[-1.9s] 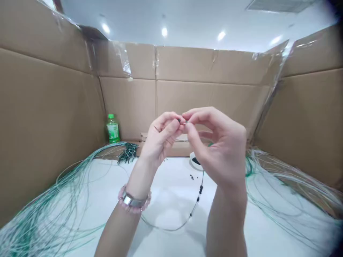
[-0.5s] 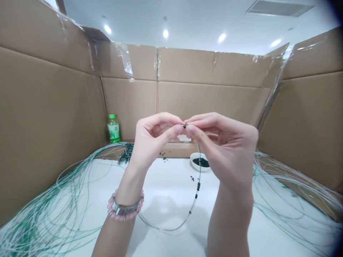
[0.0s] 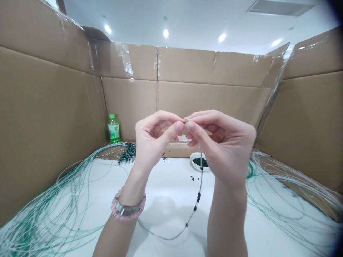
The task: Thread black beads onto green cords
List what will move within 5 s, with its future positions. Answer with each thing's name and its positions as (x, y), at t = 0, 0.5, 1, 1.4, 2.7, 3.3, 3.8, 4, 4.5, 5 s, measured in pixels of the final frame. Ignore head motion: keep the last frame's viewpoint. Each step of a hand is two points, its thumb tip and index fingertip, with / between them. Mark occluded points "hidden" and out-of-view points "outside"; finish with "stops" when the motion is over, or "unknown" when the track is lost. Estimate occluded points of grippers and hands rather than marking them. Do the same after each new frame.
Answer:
pale green cord strung with beads: (192, 214) (192, 213) (191, 217) (191, 213) (195, 214) (195, 204) (203, 198) (205, 195) (205, 194) (200, 213)
small black bead: (184, 124) (181, 121) (185, 122) (188, 122) hidden (205, 152) hidden hidden hidden hidden
small black bead: hidden hidden hidden hidden hidden hidden hidden hidden (192, 145) (186, 125)
left hand: (184, 123)/(186, 124) (181, 119)/(182, 121) (185, 121)/(187, 125) (188, 123)/(189, 124) (187, 124)/(193, 128) (194, 125)/(197, 129) unknown
right hand: (188, 125)/(187, 127) (200, 120)/(196, 119) (193, 128)/(190, 133) (193, 128)/(191, 132) (188, 128)/(188, 133) (193, 133)/(192, 133) (202, 122)/(203, 126) (202, 123)/(204, 129) (204, 121)/(205, 125) (198, 131)/(196, 132)

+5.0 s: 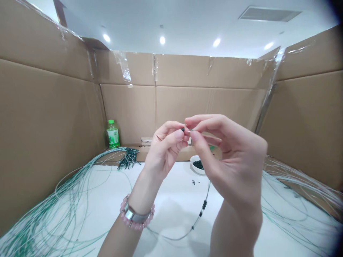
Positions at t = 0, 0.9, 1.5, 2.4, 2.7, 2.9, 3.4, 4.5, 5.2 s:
pale green cord strung with beads: (198, 219) (195, 215) (195, 199) (185, 181) (183, 188) (186, 190) (197, 196) stops
small black bead: (183, 130) (186, 130) (184, 133) (175, 132) (172, 130) (173, 131) (183, 138) (185, 138) (185, 138)
left hand: (189, 132)/(182, 129) (193, 133)/(184, 130) (187, 138)/(184, 129) (178, 137)/(179, 130) (175, 134)/(176, 126) (175, 136)/(176, 130) (181, 139)/(185, 136) (183, 142)/(186, 135) (184, 141)/(188, 136)
right hand: (194, 136)/(192, 137) (190, 141)/(189, 138) (188, 144)/(187, 137) (177, 135)/(177, 135) (175, 130)/(174, 132) (181, 133)/(180, 130) (188, 145)/(187, 140) (192, 142)/(191, 143) (194, 140)/(191, 144)

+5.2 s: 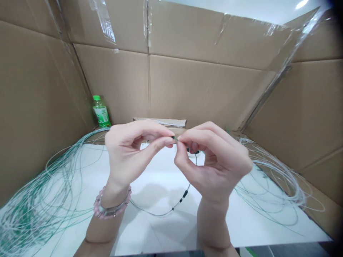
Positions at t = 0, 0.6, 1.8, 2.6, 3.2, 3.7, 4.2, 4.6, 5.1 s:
pale green cord strung with beads: (177, 204) (173, 203) (176, 196) (179, 193) (188, 190) (202, 182) (197, 182) (177, 191) (174, 189)
left hand: (172, 139)/(175, 138) (171, 131)/(176, 134) (174, 131)/(172, 138) (183, 134)/(177, 137) unknown
right hand: (182, 141)/(178, 148) (175, 136)/(174, 141) (178, 142)/(181, 141) (183, 138)/(183, 140) (198, 132)/(200, 135) (199, 130)/(201, 135) (205, 126)/(206, 128) (174, 137)/(176, 133) (176, 138)/(176, 133)

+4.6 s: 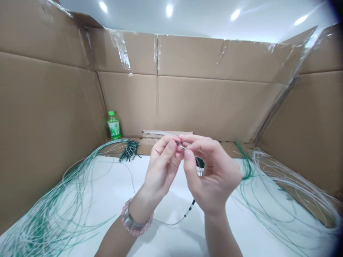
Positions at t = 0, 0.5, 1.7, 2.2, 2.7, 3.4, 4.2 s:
pale green cord strung with beads: (188, 212) (185, 210) (187, 210) (186, 209) (188, 214) (187, 213) (200, 209)
small black bead: (178, 143) (181, 145) (183, 144) (181, 143) (185, 144) (186, 146) hidden
left hand: (176, 139)/(180, 142) (182, 140)/(184, 144) (182, 143)/(185, 144) (180, 142)/(183, 144) (185, 147)/(188, 146) (180, 143)/(184, 147) (190, 141)/(192, 145)
right hand: (183, 154)/(185, 152) (185, 155)/(185, 151) (184, 147)/(185, 148) (188, 150)/(185, 152) (190, 149)/(187, 152) (191, 150)/(191, 151) (198, 145)/(196, 148)

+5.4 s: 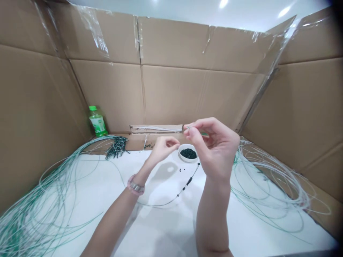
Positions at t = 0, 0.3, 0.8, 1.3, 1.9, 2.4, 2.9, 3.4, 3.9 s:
pale green cord strung with beads: (181, 191) (170, 198) (160, 201) (159, 201) (166, 202) (162, 196) (159, 203) (155, 212) (161, 209)
small black bead: hidden (156, 131) (157, 135) (159, 136) (161, 142) (162, 137) (160, 138) (160, 138) (164, 140)
right hand: (190, 130)/(189, 131) (171, 139)/(171, 138) (163, 144)/(161, 143) (163, 144)/(161, 142) (165, 147)/(163, 148) (165, 139)/(162, 142) (170, 136)/(166, 137) (170, 142)/(164, 146) (172, 143)/(166, 147)

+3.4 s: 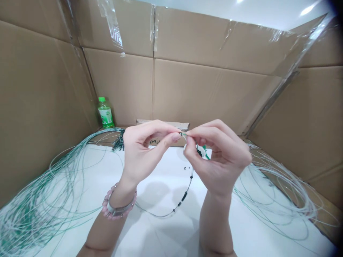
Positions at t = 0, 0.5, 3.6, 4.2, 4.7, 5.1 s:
pale green cord strung with beads: (177, 207) (182, 205) (198, 189) (189, 193) (188, 191) (187, 189)
left hand: (178, 136)/(182, 135) (178, 140)/(191, 139) unknown
right hand: (189, 139)/(186, 142) (191, 140)/(187, 144) (206, 129)/(207, 132) (185, 138)/(183, 137) (185, 140)/(184, 139) (187, 140)/(183, 140)

